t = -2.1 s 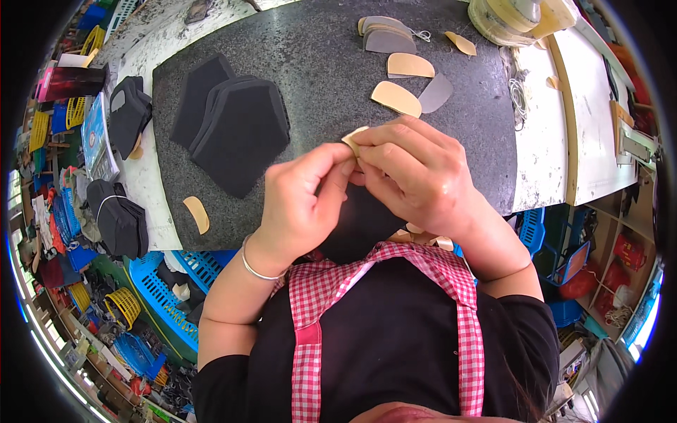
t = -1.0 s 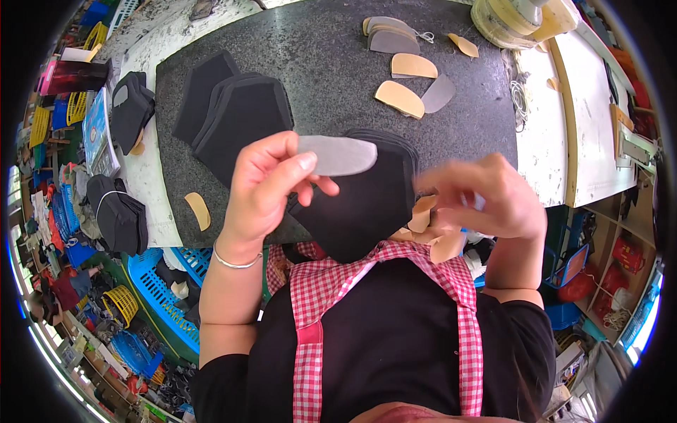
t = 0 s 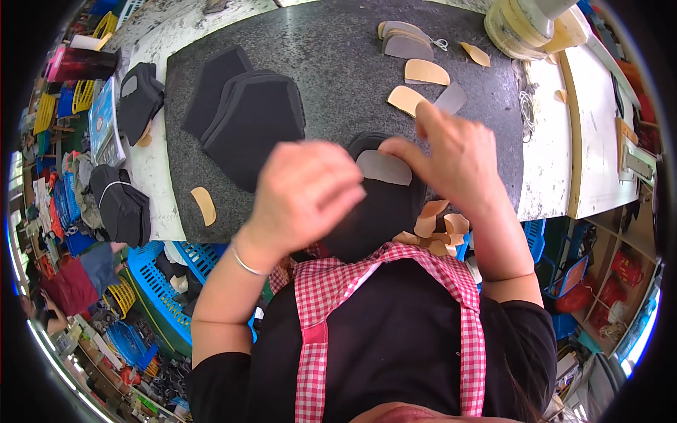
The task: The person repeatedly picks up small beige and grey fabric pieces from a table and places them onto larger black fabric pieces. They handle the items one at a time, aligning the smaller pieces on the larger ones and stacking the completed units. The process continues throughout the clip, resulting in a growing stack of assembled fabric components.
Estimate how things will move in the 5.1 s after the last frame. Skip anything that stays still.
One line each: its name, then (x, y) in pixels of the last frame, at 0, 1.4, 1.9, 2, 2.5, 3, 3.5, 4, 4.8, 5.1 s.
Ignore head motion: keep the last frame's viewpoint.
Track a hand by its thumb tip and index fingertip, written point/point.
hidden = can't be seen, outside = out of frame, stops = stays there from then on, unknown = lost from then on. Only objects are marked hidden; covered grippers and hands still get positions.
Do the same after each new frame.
grey adhesive patch: (406, 100) (391, 125) (395, 137) (394, 136) (387, 151) (392, 172) (387, 168) (387, 168) hidden hidden
grey adhesive patch: hidden (394, 100) (394, 100) (394, 100) (394, 100) (394, 100) (394, 100) (420, 68) (371, 136) (375, 151)
black fabric panel: hidden (256, 127) (256, 127) (256, 127) (256, 127) (256, 127) (256, 127) (258, 122) (378, 220) (378, 220)
left hand: (342, 180)/(342, 164) (389, 147)/(397, 138) (389, 168)/(392, 151) (396, 171)/(393, 154) (366, 173)/(364, 174) (369, 212)/(370, 203) (295, 119)/(268, 87) (218, 83)/(213, 82) (372, 157)/(379, 151) (369, 170)/(378, 160)
right hand: (396, 144)/(421, 127) (403, 143)/(399, 132) (410, 151)/(406, 142) (410, 154)/(409, 144) (418, 199)/(424, 177) (414, 171)/(425, 151) (394, 99)/(417, 84) (417, 82)/(417, 73) (387, 156)/(387, 142) (397, 167)/(395, 159)

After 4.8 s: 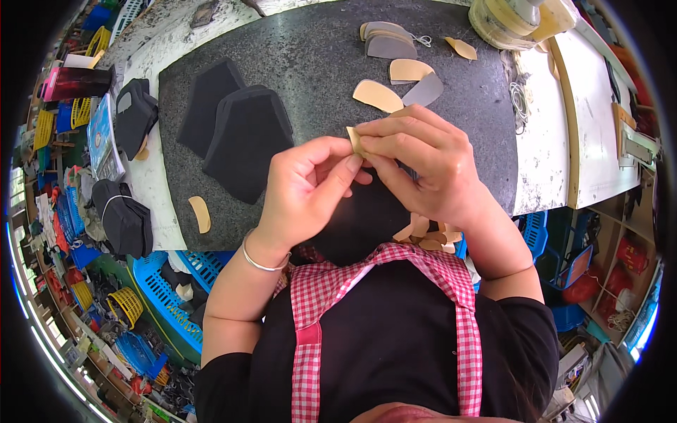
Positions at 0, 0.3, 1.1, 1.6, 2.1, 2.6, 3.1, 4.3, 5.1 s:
grey adhesive patch: (355, 140) (361, 154) (366, 172) (376, 169) (373, 168) (373, 168) hidden hidden hidden
grey adhesive patch: (378, 95) (378, 95) (378, 95) (378, 95) (365, 91) (377, 87) (370, 123) (439, 127) (391, 165)
black fabric panel: (249, 144) (249, 144) (249, 144) (249, 144) (251, 143) (278, 147) (380, 218) stops
left hand: (358, 160)/(365, 153) (357, 173)/(364, 162) (335, 169)/(339, 184) (354, 219)/(356, 209) (256, 115)/(222, 93) (236, 102)/(241, 82) (355, 154)/(359, 146) (413, 193)/(407, 149) (353, 204)/(355, 186)
right hand: (372, 158)/(370, 145) (383, 168)/(379, 161) (394, 203)/(403, 179) (392, 170)/(403, 164) (374, 109)/(380, 93) (389, 94)/(387, 90) (380, 153)/(373, 137) (456, 141)/(457, 138) (415, 159)/(429, 107)

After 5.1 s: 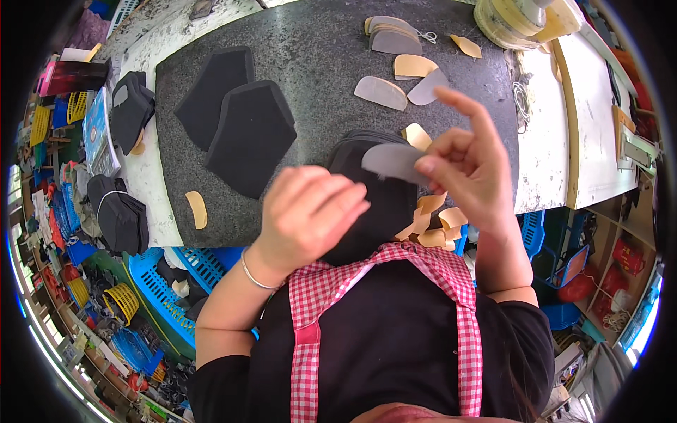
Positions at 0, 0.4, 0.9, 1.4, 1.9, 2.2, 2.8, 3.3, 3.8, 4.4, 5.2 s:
grey adhesive patch: (396, 162) (376, 171) (378, 169) (378, 169) hidden hidden hidden hidden hidden hidden hidden
grey adhesive patch: (381, 92) (381, 92) (372, 89) (393, 84) (396, 106) (359, 129) (364, 132) (378, 170) (381, 172) (372, 169) hidden
grey adhesive patch: hidden hidden hidden (392, 102) (392, 102) (392, 102) (392, 102) (392, 102) (392, 102) (381, 107) (391, 157)
black fabric panel: (251, 137) (251, 137) (252, 135) (254, 135) (373, 204) (365, 218) (365, 218) (365, 218) (365, 218) (365, 218) hidden
black fabric panel: (213, 93) (213, 93) (213, 93) (213, 93) (213, 93) (213, 93) (213, 93) (213, 93) (213, 93) (227, 90) (384, 217)
left hand: (354, 201)/(358, 182) (355, 210)/(361, 200) (250, 116)/(215, 98) (240, 105)/(222, 90) (364, 163)/(377, 132) (356, 146)/(367, 144) (369, 156)/(368, 146) (360, 184)/(359, 186) (358, 216)/(361, 207) (236, 76)/(207, 67) (361, 166)/(363, 157)
right hand: (420, 156)/(434, 104) (389, 170)/(408, 146) (374, 90)/(394, 77) (397, 81)/(395, 71) (406, 106)/(402, 96) (377, 147)/(376, 138) (389, 140)/(393, 135) (407, 182)/(414, 167) (393, 168)/(403, 171) (385, 116)/(376, 97) (382, 159)/(389, 138)

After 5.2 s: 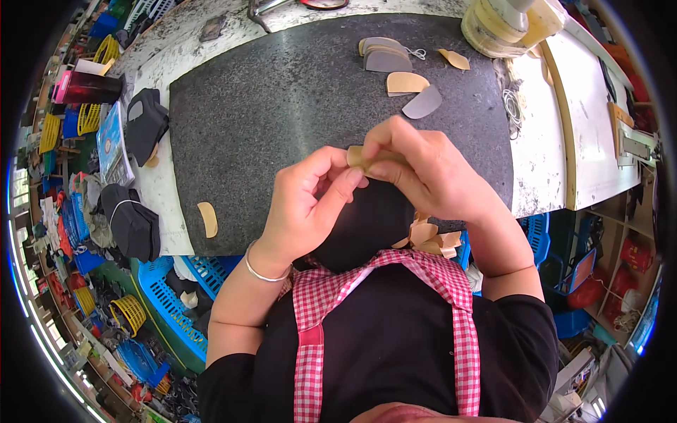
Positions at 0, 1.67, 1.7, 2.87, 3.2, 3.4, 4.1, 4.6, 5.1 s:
grey adhesive patch: (362, 159) (380, 184) (379, 184) (317, 166) (247, 51) (253, 35) (226, 40) stops
black fabric panel: (362, 222) (362, 222) (362, 222) (296, 194) (240, 88) (244, 72) (226, 67) stops
stack of black panels with grey patches: (362, 220) (362, 220) (362, 220) (257, 198) (222, 86) (231, 69) (156, 83) stops
stack of black panels with grey patches: (146, 125) (146, 125) (146, 125) (146, 125) (160, 125) (163, 116) (249, 151) (274, 147) (247, 148)
left hand: (356, 176)/(357, 169) (364, 223)/(357, 209) (362, 224)/(358, 212) (156, 117)/(139, 110) (154, 117)/(150, 119) (159, 112)/(154, 112) (232, 227)/(206, 128) (290, 195)/(270, 136) (252, 157)/(263, 127)
right hand: (373, 169)/(378, 149) (406, 178)/(409, 165) (405, 178)/(408, 165) (319, 189)/(307, 136) (244, 71)/(244, 40) (250, 53)/(244, 22) (274, 171)/(260, 122) (313, 182)/(286, 106) (282, 183)/(246, 164)

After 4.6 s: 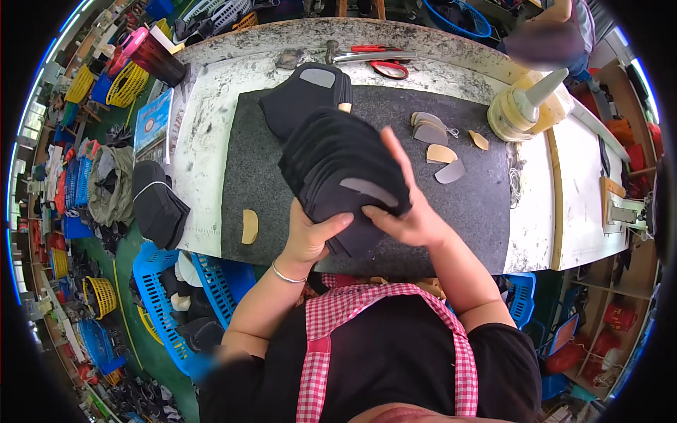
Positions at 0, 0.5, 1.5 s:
stack of black panels with grey patches: (344, 180) (318, 174) (306, 103)
left hand: (351, 220)/(341, 171) (317, 183)/(327, 161) (297, 105)/(298, 94)
right hand: (366, 215)/(368, 151) (349, 209)/(334, 185) (313, 103)/(335, 64)

